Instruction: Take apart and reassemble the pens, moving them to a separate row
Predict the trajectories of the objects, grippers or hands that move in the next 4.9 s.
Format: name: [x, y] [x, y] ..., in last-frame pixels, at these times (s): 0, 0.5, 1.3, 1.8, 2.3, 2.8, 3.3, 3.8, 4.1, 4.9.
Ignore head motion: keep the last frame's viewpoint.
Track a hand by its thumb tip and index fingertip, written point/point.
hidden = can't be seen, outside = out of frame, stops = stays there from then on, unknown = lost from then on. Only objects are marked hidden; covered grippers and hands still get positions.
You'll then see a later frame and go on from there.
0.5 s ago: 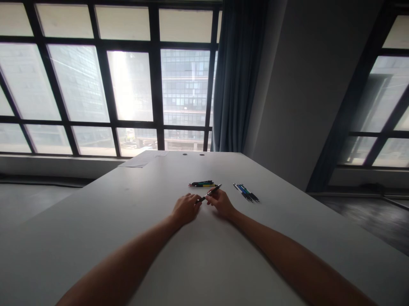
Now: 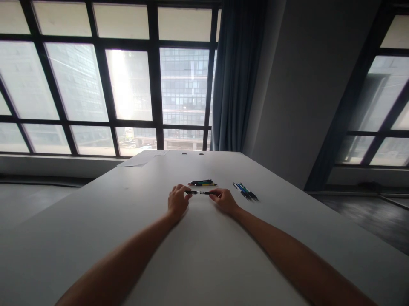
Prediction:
black pen: [200, 193] [198, 194] [188, 201] [187, 197] [188, 201] [187, 198] stops
left hand: [189, 194]/[190, 191] [199, 199]/[201, 193] [199, 202]/[201, 201] [199, 201]/[200, 199] [198, 203]/[198, 203] [198, 201]/[199, 199] [199, 200]/[200, 199] [199, 200]/[199, 199] [198, 200]/[199, 200] [199, 202]/[196, 197]
right hand: [210, 195]/[208, 194] [206, 196]/[206, 202] [203, 198]/[205, 206] [203, 201]/[202, 203] [206, 202]/[205, 207] [204, 198]/[204, 203] [202, 198]/[203, 199] [202, 200]/[202, 197] [204, 200]/[203, 199] [207, 200]/[205, 198]

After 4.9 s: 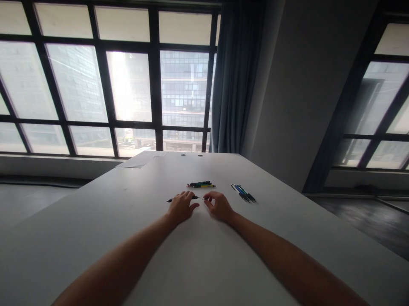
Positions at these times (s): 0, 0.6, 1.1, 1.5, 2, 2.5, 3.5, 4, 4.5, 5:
right hand: [206, 201]/[203, 199] [201, 204]/[199, 202] [220, 193]/[219, 193] [221, 193]/[220, 193] [213, 196]/[209, 193] [202, 203]/[201, 203] [203, 201]/[201, 202] [204, 201]/[202, 202] [204, 202]/[202, 203] [205, 199]/[205, 200]

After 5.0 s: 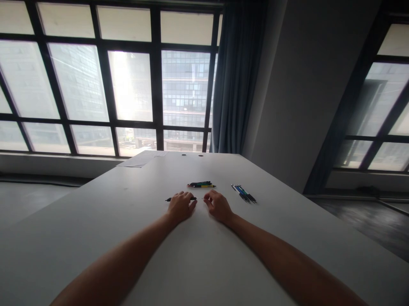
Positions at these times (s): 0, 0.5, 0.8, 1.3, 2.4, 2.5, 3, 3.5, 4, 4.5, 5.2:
thin pen refill: hidden hidden hidden hidden [200, 201] [200, 201] [207, 196] [207, 198] [211, 194] stops
left hand: [196, 200]/[193, 201] [199, 202]/[195, 201] [197, 200]/[193, 201] [197, 201]/[194, 201] [198, 203]/[197, 202] [199, 203]/[196, 202] [196, 197]/[189, 201] [197, 199]/[189, 202] [194, 197]/[188, 201] [195, 198]/[188, 201] [192, 201]/[199, 194]
right hand: [205, 199]/[205, 200] [202, 202]/[202, 203] [203, 202]/[203, 203] [219, 195]/[220, 196] [202, 202]/[201, 202] [203, 201]/[202, 202] [213, 195]/[212, 198] [209, 198]/[208, 200] [214, 195]/[214, 196] [214, 198]/[214, 199] [207, 199]/[206, 195]

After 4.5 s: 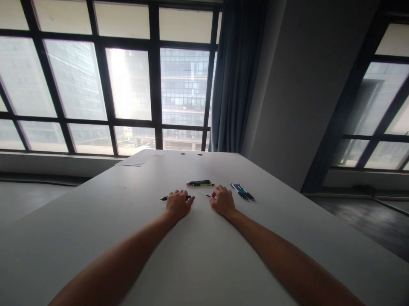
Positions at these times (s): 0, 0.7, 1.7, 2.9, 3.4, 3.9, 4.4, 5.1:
black pen: [177, 198] [183, 196] [200, 193] [199, 198] [196, 196] [192, 202] [182, 197] [183, 197]
left hand: [194, 197]/[187, 199] [191, 200]/[198, 193] [194, 198]/[194, 196] [189, 196]/[192, 191] [190, 198]/[193, 194] [197, 203]/[199, 199] [186, 199]/[192, 192] [189, 198]/[194, 196]
right hand: [213, 197]/[213, 198] [206, 198]/[205, 194] [214, 186]/[213, 193] [207, 193]/[207, 193] [205, 199]/[207, 198] [210, 195]/[210, 194] [213, 192]/[211, 193] [209, 194]/[207, 196]

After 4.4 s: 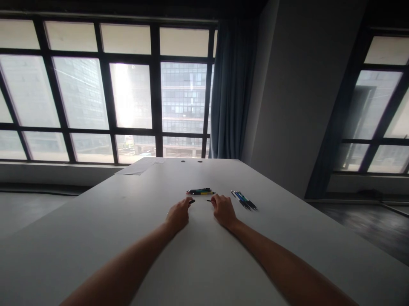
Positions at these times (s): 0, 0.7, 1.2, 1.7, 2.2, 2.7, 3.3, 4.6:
left hand: [186, 209]/[192, 202] [189, 208]/[195, 206] [196, 209]/[198, 202] [195, 209]/[195, 209] [195, 209]/[195, 209] [196, 211]/[197, 210] stops
right hand: [214, 201]/[212, 203] [210, 203]/[207, 206] [216, 203]/[217, 203] [206, 206]/[204, 207] [206, 207]/[203, 208] [203, 211]/[198, 208] [222, 203]/[221, 205] [201, 210]/[201, 212]

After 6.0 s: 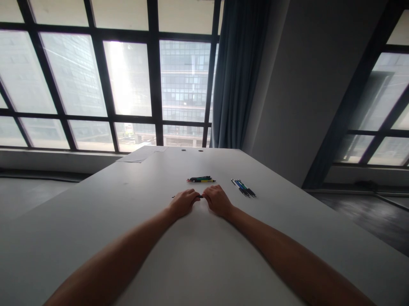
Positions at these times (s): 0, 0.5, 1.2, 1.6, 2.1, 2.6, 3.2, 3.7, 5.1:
black pen: [188, 196] [188, 198] [215, 192] [214, 194] [213, 193] [214, 193] [216, 190] [219, 195] [208, 195]
left hand: [199, 198]/[200, 198] [200, 198]/[200, 197] [201, 200]/[194, 188] [196, 192]/[194, 195] [195, 192]/[194, 197] [195, 192]/[193, 198] [196, 193]/[193, 198] [196, 193]/[193, 198] [203, 207]/[213, 196]
right hand: [203, 193]/[204, 197] [202, 194]/[205, 200] [200, 197]/[209, 198] [198, 207]/[209, 203] [197, 209]/[207, 201] [200, 199]/[208, 198] [208, 187]/[211, 185] [209, 194]/[210, 194] [212, 190]/[210, 181]

